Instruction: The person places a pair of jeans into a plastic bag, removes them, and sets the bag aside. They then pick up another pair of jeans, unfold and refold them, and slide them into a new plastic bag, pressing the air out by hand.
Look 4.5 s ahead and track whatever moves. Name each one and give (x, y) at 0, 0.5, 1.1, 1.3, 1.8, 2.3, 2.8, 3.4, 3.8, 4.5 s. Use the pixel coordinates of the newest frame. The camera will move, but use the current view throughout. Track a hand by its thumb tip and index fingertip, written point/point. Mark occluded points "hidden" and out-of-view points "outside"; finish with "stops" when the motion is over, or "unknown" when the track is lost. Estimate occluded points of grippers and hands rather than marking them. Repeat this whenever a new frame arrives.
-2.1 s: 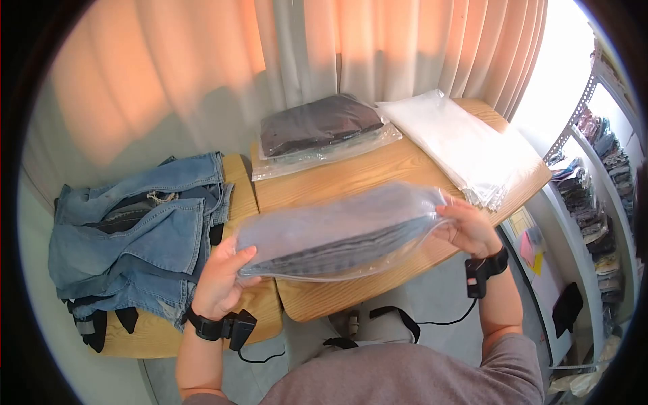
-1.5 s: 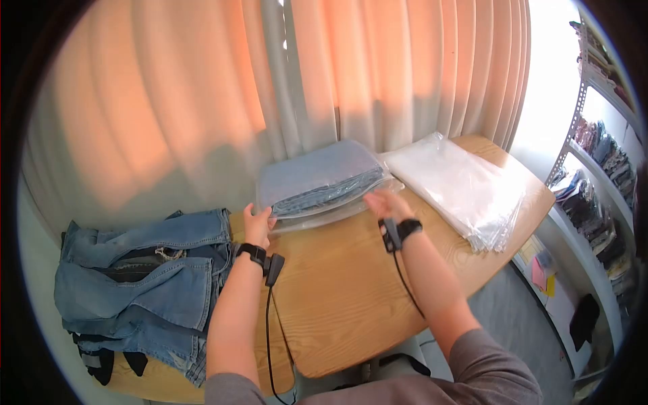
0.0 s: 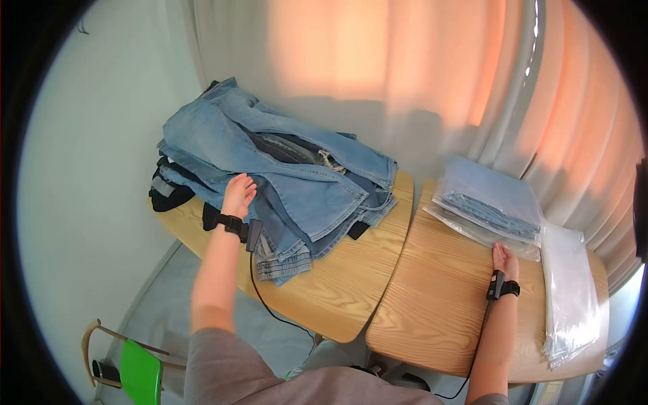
light blue jeans with striped inner waistband: (263, 162) (258, 158) (230, 146) (269, 195) (289, 199) (280, 224) (270, 292) (293, 239) (247, 222) hidden
left hand: (248, 176)/(249, 172) (227, 161)/(231, 164) (267, 186)/(268, 192) (270, 244)/(282, 232) (210, 224)/(216, 228) (214, 217)/(223, 201) outside outside outside unknown
right hand: (505, 247)/(502, 244) (499, 283)/(495, 280) (499, 283)/(495, 281) (499, 285)/(495, 283) (498, 285)/(494, 282) (480, 281)/(478, 273) (239, 268)/(220, 243) (278, 282)/(268, 266) (263, 164)/(285, 139) unknown

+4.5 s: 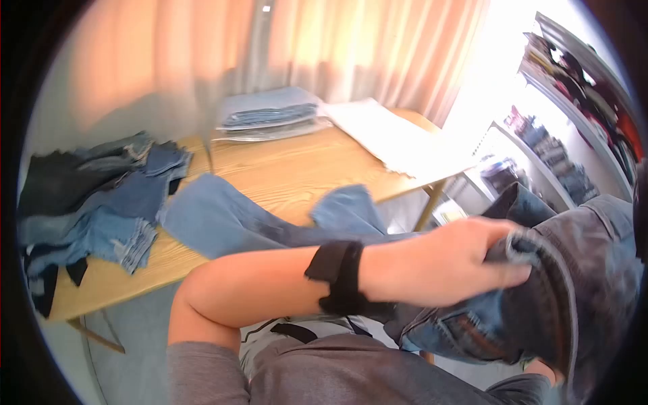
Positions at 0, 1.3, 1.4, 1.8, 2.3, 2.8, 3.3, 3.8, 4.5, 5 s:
light blue jeans with striped inner waistband: (471, 319) (470, 260) (469, 263) (495, 266) (495, 274) (490, 280) (481, 270) (477, 254) (483, 276) (499, 280)
left hand: (523, 277)/(520, 260) (475, 142)/(471, 143) (473, 146)/(468, 145) (459, 147)/(451, 142) (457, 166)/(460, 155) (443, 178)/(445, 172) (449, 168)/(445, 156) (499, 206)/(489, 198) (507, 228)/(505, 214) (510, 242)/(517, 211)
right hand: (604, 183)/(593, 173) (526, 280)/(516, 273) (527, 280)/(521, 272) (564, 281)/(564, 268) (562, 286)/(563, 273) (563, 292)/(563, 278) (563, 272)/(559, 265) (512, 213)/(502, 218) (500, 246)/(502, 235) (534, 259)/(543, 239)

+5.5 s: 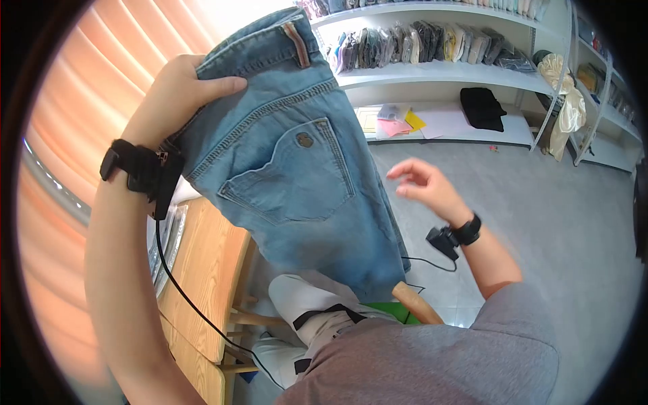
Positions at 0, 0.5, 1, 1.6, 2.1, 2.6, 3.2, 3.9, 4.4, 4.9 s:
light blue jeans with striped inner waistband: (319, 213) (317, 181) (323, 177) (243, 234) (184, 325) (197, 310) (203, 303) (205, 297) (204, 292) (208, 312)
left hand: (243, 85)/(232, 84) (210, 57)/(197, 60) (149, 28)/(142, 24) unknown
right hand: (396, 193)/(390, 174) (385, 217)/(388, 213) (400, 226)/(404, 222) (394, 230)/(396, 224) (341, 153)/(351, 146) (185, 208)/(186, 193) (242, 152)/(246, 146) (228, 154)/(225, 152) (233, 156)/(238, 146) (255, 158)/(272, 143)

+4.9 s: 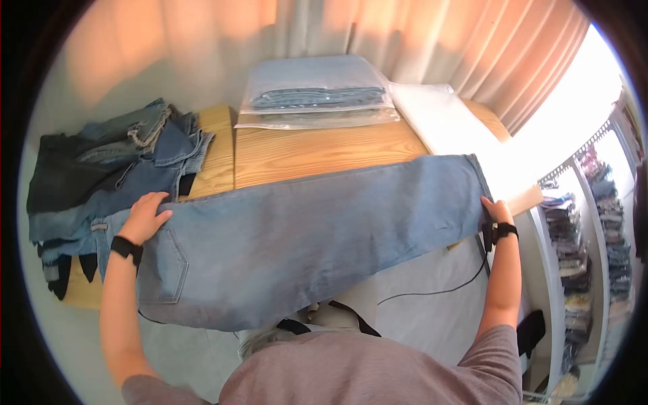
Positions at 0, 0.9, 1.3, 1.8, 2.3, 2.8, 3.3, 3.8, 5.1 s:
light blue jeans with striped inner waistband: (304, 238) (311, 230) (295, 233) (296, 230) (300, 227) (311, 222) (308, 229) (301, 226) (240, 243)
left hand: (165, 215)/(164, 196) (177, 197)/(174, 191) (177, 194)/(173, 192) (178, 192)/(174, 191) (176, 193)/(173, 191) (177, 194)/(175, 191) (177, 193)/(173, 192) (178, 194)/(174, 193) (104, 215)/(95, 212)
right hand: (481, 197)/(494, 206) (478, 172)/(482, 164) (409, 169)/(408, 161) (424, 161)/(417, 159) (424, 161)/(424, 157) (447, 216)/(452, 212) (447, 226)/(451, 216) (429, 223)/(430, 221) (281, 311)/(259, 278)

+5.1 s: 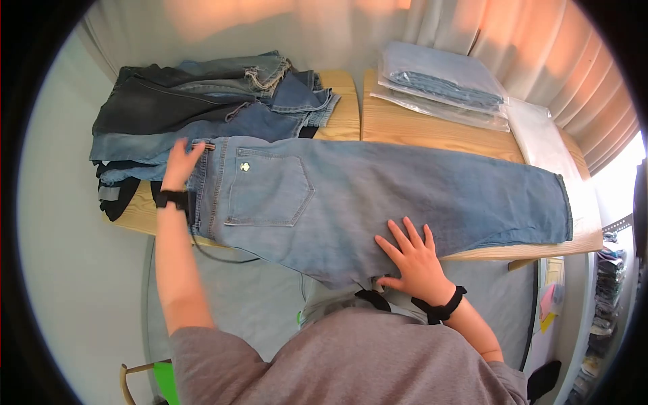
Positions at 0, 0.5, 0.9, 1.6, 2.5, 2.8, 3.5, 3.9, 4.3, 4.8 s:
light blue jeans with striped inner waistband: (364, 202) (355, 200) (352, 202) (373, 205) (392, 207) (359, 210) (347, 200) (348, 203) (326, 203) (333, 201)
left hand: (205, 143)/(190, 139) (183, 159)/(186, 156) (188, 173)/(183, 159) (267, 259)/(280, 244) (246, 247)/(262, 230) (232, 246)/(245, 229) (237, 222)/(228, 232) (238, 220)/(226, 229) (217, 250)/(204, 236) (209, 223)/(204, 226)
right hand: (385, 276)/(379, 239) (395, 262)/(376, 238) (382, 253)/(361, 236) (411, 256)/(403, 227) (490, 244)/(485, 226) (456, 248)/(446, 234) (455, 224)/(458, 221) (396, 221)/(410, 222) (397, 214)/(411, 221) (398, 213)/(412, 222)

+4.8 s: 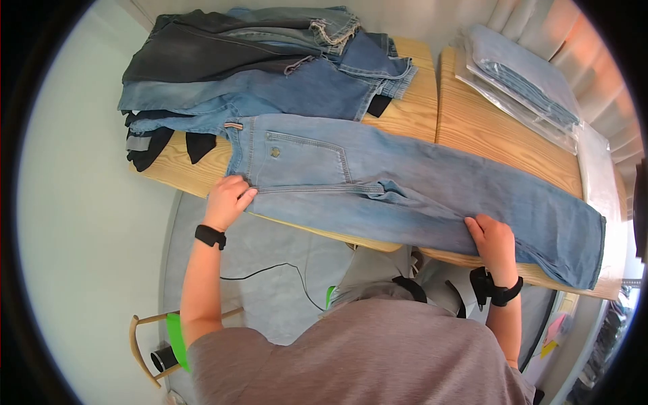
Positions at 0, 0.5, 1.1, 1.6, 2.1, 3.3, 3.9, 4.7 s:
light blue jeans with striped inner waistband: (405, 192) (457, 203) (506, 216) (494, 213) (500, 214) (428, 198) (441, 197) (434, 203)
left hand: (252, 190)/(245, 193) (390, 240)/(397, 208) (399, 229)/(400, 195) unknown
right hand: (469, 220)/(479, 232) (472, 222)/(480, 233) (564, 270)/(565, 277) (571, 273)/(566, 278) (585, 277)/(583, 282) (448, 252)/(444, 213) (494, 271)/(504, 238) (453, 274)/(457, 236)

